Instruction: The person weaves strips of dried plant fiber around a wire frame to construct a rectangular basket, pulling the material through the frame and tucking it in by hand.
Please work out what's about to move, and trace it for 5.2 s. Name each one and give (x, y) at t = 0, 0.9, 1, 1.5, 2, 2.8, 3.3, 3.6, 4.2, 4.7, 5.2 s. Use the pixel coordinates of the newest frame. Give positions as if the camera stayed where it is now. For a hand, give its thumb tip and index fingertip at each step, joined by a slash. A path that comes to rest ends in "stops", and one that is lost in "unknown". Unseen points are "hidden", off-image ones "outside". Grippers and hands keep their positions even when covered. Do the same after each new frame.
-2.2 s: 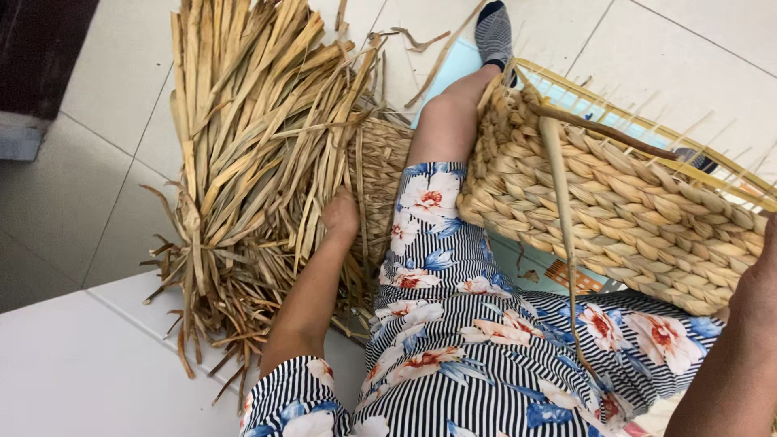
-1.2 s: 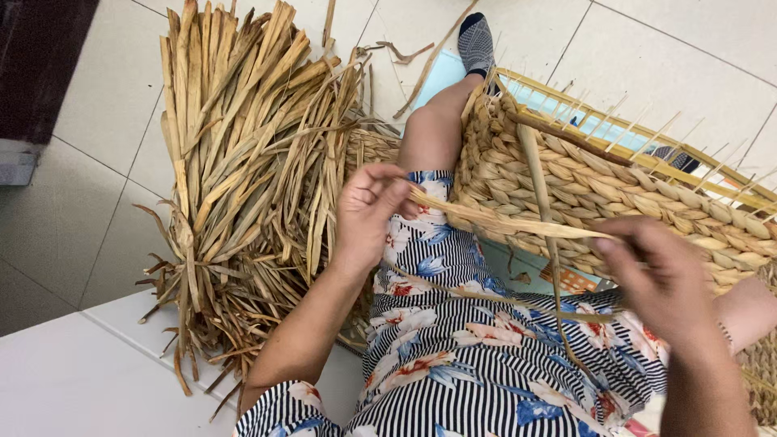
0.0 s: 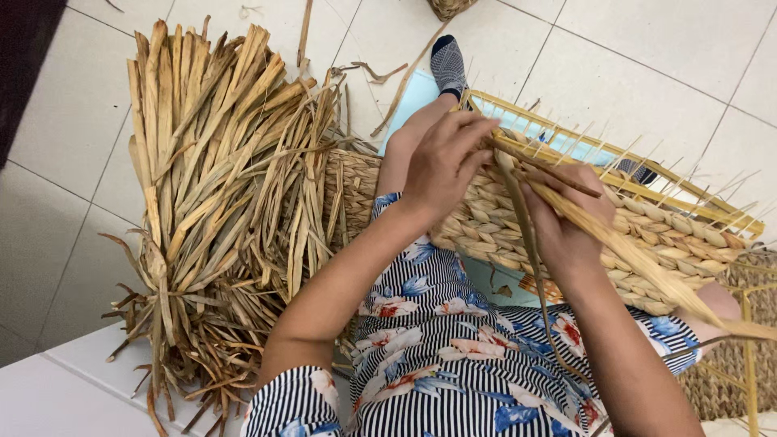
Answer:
woven rectangular wire-frame basket: (589, 212) (581, 205) (592, 210) (611, 218) (623, 223) (636, 235) (640, 235) (634, 233) (636, 235) (647, 239) (629, 239)
pale dried fiber strip: (619, 249) (595, 198) (624, 194) (655, 168) (663, 245) (639, 240) (696, 300) (692, 336) (542, 210) (717, 335) (599, 228)
greenish dried fiber strip: (532, 249) (532, 249) (532, 249) (546, 244) (541, 263) (527, 218) (753, 180) (751, 236) (616, 194) outside (695, 244)
left hand: (485, 146)/(490, 125) (503, 145)/(508, 135) (512, 156)/(521, 144) (517, 151)/(522, 145) (508, 149)/(511, 141) (519, 161)/(520, 159) (528, 160)/(523, 156) (522, 156)/(527, 154) (522, 152)/(522, 146) (539, 176)/(539, 172) (532, 166)/(532, 161)
right hand: (525, 185)/(533, 174) (524, 163)/(534, 150) (552, 165)/(559, 167) (523, 178)/(515, 174) (546, 187)/(550, 181) (495, 238)/(513, 227) (539, 164)/(533, 184) (519, 198)/(515, 191) (556, 205)/(577, 213) (595, 191)/(600, 184) (539, 175)/(534, 176)

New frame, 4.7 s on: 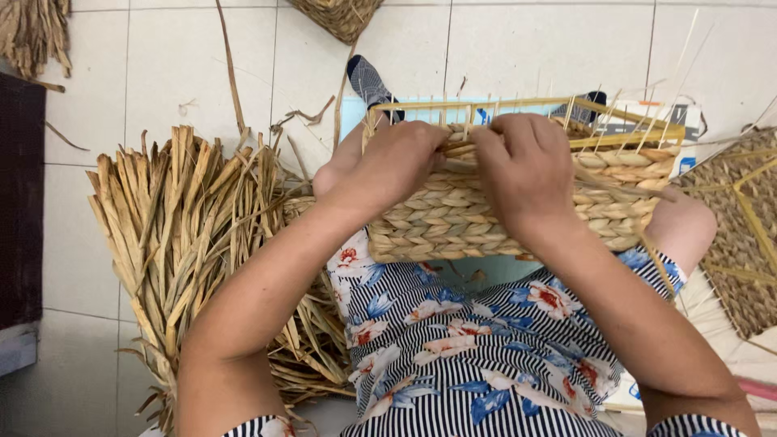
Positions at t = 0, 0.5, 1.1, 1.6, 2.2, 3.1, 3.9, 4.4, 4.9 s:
woven rectangular wire-frame basket: (522, 185) (521, 188) (515, 181) (515, 181) (517, 182) (507, 176) stops
pale dried fiber strip: (643, 243) (518, 180) (584, 185) (472, 140) (656, 254) (496, 187) (552, 128) (589, 88) (520, 189)
greenish dried fiber strip: (613, 188) (532, 184) (454, 180) (481, 154) (514, 121) (496, 150) (519, 207) (534, 245) (533, 267)
left hand: (439, 159)/(438, 155) (427, 153)/(425, 148) (429, 146)/(426, 144) (444, 149)/(445, 145) (445, 144)/(445, 140) (457, 139)/(459, 136) (466, 149)/(472, 143) (466, 147)/(468, 139) (462, 143)/(466, 134)
right hand: (484, 153)/(482, 147) (447, 155)/(445, 157) (461, 149)/(465, 144) (477, 175)/(494, 164) (462, 151)/(463, 159) (517, 154)/(522, 146) (498, 145)/(496, 147) (488, 142)/(485, 114) (487, 173)/(485, 163)

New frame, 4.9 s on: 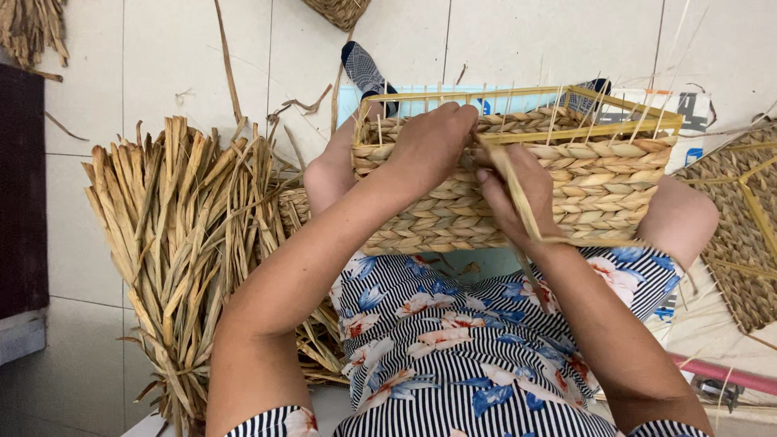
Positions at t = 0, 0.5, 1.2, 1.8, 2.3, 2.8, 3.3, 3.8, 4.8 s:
woven rectangular wire-frame basket: (512, 174) (511, 175) (501, 173) (489, 174) (499, 171) (499, 171) (499, 171) (499, 171) (491, 175)
pale dried fiber strip: (516, 194) (610, 201) (457, 194) (457, 194) (457, 194) (457, 194) (457, 194) (457, 194) (554, 206)
pale dried fiber strip: hidden hidden hidden (264, 215) (252, 209) (362, 232) (543, 233) (633, 236) (652, 203)
greenish dried fiber strip: (531, 273) (506, 204) (474, 208) stops
left hand: (461, 140)/(465, 131) (460, 143)/(462, 140) (264, 203)/(261, 200) (294, 259)/(285, 258) (287, 233)/(288, 237) (288, 231)/(291, 224) (404, 218)/(405, 208) (491, 228)/(490, 221) (436, 176)/(438, 172)
right hand: (486, 171)/(484, 162) (519, 151)/(525, 147) (608, 168)/(610, 158) (551, 179)/(560, 176) (502, 199)/(509, 203) (459, 246)/(455, 246) (622, 214)/(618, 214) (521, 234)/(514, 217) (445, 163)/(452, 159)

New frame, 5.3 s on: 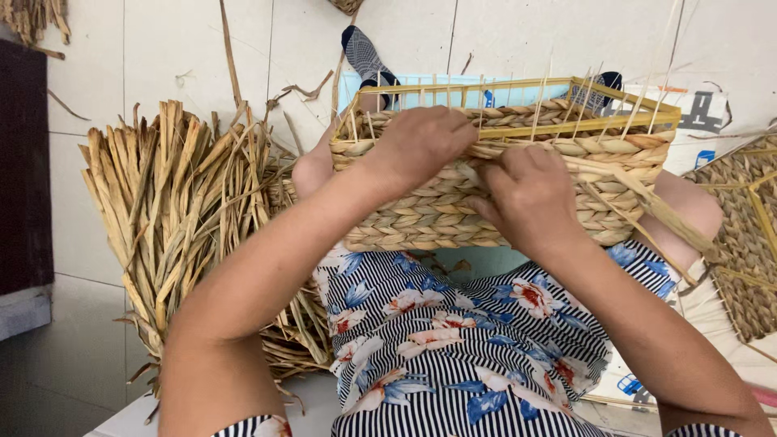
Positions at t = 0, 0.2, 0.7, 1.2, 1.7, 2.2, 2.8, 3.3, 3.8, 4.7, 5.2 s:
pale dried fiber strip: (643, 194) (634, 184) (662, 227) (535, 194) (538, 197) (675, 149) (611, 120) (552, 219) (572, 210) (562, 241) (499, 168)
greenish dried fiber strip: (471, 180) (472, 178) (581, 94) (514, 130) (524, 146) (518, 172) (512, 201) hidden hidden hidden hidden
left hand: (460, 142)/(466, 134) (456, 140)/(456, 141) (470, 141)/(471, 131) (481, 137)/(483, 132) (496, 118)/(497, 111) (501, 141)/(496, 132) (500, 134)/(504, 126) (484, 135)/(483, 132) (474, 75)/(484, 83) (472, 144)/(475, 144) (461, 129)/(464, 133)
right hand: (470, 198)/(483, 174) (485, 192)/(493, 185) (501, 137)/(503, 125) (533, 146)/(527, 136) (537, 158)/(548, 157) (549, 127)/(551, 115) (519, 162)/(524, 152) (495, 158)/(503, 150) (493, 171)/(497, 146) (495, 163)/(505, 147) (492, 173)/(501, 155)

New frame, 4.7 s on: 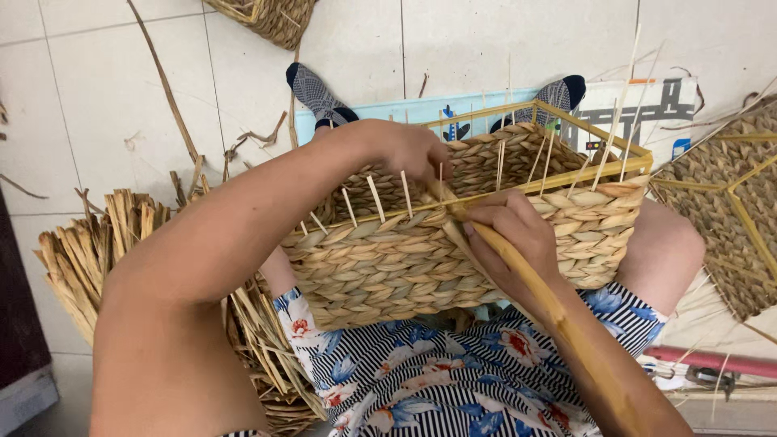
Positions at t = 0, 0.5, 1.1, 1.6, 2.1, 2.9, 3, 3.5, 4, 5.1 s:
woven rectangular wire-frame basket: (461, 221) (462, 224) (466, 218) (472, 215) (466, 216) (441, 261) (440, 243) (440, 290) (443, 251) (442, 249)
pale dried fiber strip: (540, 291) (468, 216) (332, 130) (529, 94) (565, 124) (484, 236) (443, 254) (518, 412) (575, 239) (568, 195)
left hand: (438, 189)/(443, 184) (425, 174)/(430, 173) (277, 69)/(265, 84) (491, 165)/(474, 165) (528, 210)/(503, 163) (432, 273)/(422, 255) (409, 289)/(409, 275) (467, 365)/(476, 350) (462, 197)/(466, 194) (469, 194)/(469, 187)
right hand: (459, 225)/(466, 210) (459, 231)/(464, 214) (565, 230)/(574, 213) (588, 228)/(593, 222) (584, 230)/(616, 203) (568, 268)/(618, 228) (573, 269)/(618, 228) (579, 415)/(586, 394) (622, 308)/(635, 272) (482, 231)/(479, 227)

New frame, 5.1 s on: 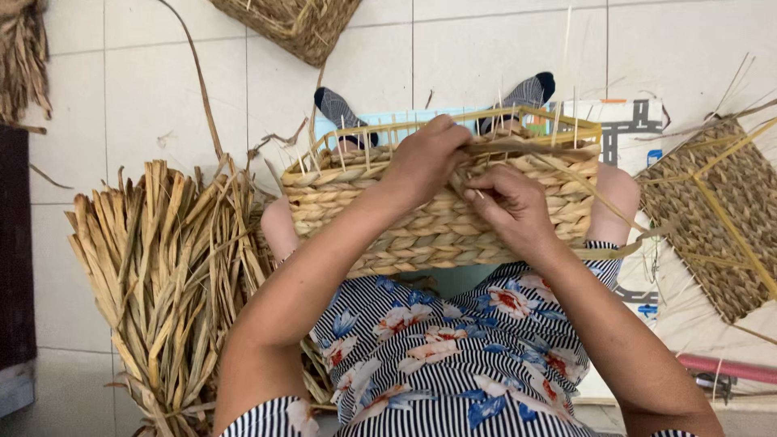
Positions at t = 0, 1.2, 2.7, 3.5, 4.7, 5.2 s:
woven rectangular wire-frame basket: (439, 197) (441, 197) (439, 188) (444, 188) (441, 189) (459, 194)
pale dried fiber strip: (546, 148) (642, 145) (609, 169) (611, 171) (552, 186) (557, 177)
left hand: (463, 152)/(463, 146) (487, 153)/(483, 151) (481, 135)/(491, 127) (491, 142)/(487, 142) (504, 134)/(501, 133) (365, 157)/(365, 146)
right hand: (475, 183)/(471, 181) (502, 139)/(517, 142) (622, 183)/(661, 147) (507, 145)/(501, 141) (547, 144)/(561, 149) (534, 165)/(540, 161)

